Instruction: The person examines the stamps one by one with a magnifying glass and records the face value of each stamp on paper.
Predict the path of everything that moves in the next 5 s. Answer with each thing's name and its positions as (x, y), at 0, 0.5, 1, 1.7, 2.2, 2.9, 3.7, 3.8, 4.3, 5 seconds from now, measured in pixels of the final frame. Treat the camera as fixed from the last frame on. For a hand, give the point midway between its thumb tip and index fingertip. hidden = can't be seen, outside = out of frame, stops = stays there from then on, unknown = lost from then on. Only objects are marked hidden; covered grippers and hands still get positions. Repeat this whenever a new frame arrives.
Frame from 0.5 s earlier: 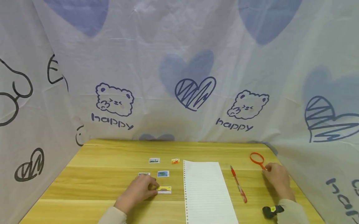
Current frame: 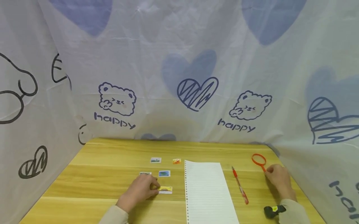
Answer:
orange-red magnifying glass: (262, 165) (261, 168) (261, 168) (247, 164) (234, 163) (217, 165) (203, 169) (201, 170) (194, 174) (186, 180)
right hand: (262, 169) (261, 173) (263, 173) (251, 167) (239, 165) (224, 165) (211, 169) (209, 170) (202, 173) (195, 177)

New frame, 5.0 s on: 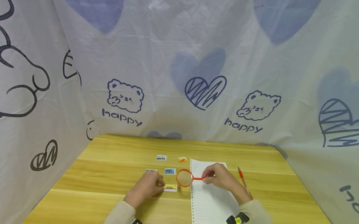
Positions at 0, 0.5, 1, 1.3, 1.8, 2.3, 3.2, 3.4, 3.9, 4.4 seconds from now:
orange-red magnifying glass: (193, 179) (188, 181) (186, 184) (185, 184) (184, 185) (187, 181) (228, 163) (236, 163) (254, 162) (263, 165)
right hand: (201, 176) (196, 178) (195, 180) (194, 180) (193, 181) (195, 178) (234, 164) (241, 164) (258, 164) (268, 167)

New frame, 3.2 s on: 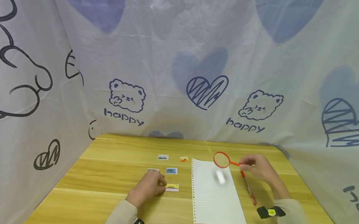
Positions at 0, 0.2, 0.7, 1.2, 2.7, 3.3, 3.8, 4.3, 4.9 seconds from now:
orange-red magnifying glass: (229, 162) (238, 163) (256, 162) (265, 165) (268, 179) stops
right hand: (236, 164) (243, 164) (260, 164) (270, 168) (273, 180) (274, 181) (274, 182) (274, 183) (272, 177)

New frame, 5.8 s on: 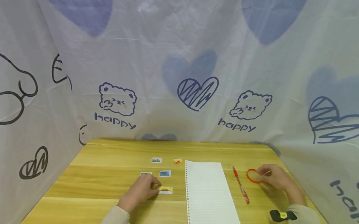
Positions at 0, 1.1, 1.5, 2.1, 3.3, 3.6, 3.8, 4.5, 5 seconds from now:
red pen: (241, 185) (241, 185) (240, 184) (240, 185) (236, 188) (236, 188) (236, 188) (238, 188) (236, 168)
left hand: (160, 184) (185, 182) (187, 185) stops
right hand: (252, 172) (236, 173) (234, 174) (233, 175) (231, 177) (232, 178) (232, 178) (232, 177) (231, 169)

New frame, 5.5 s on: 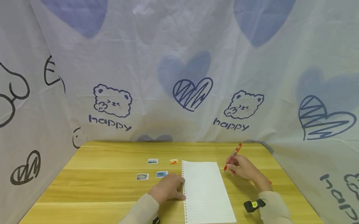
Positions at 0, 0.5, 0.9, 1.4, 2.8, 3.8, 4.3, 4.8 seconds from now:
red pen: (232, 157) (227, 157) (221, 157) (218, 160) (208, 165) (203, 170) stops
right hand: (223, 163) (218, 162) (212, 162) (206, 164) (194, 167) (189, 175) (188, 176) (188, 178)

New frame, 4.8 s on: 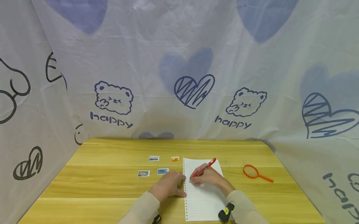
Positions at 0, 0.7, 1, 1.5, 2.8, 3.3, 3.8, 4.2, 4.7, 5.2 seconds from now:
red pen: (203, 169) (204, 169) (203, 169) (204, 169) (207, 168) (206, 169) (206, 168) (206, 169) (207, 168) (216, 164)
right hand: (189, 175) (190, 175) (190, 176) (190, 175) (192, 175) (192, 175) (192, 175) (192, 175) (193, 175) (200, 168)

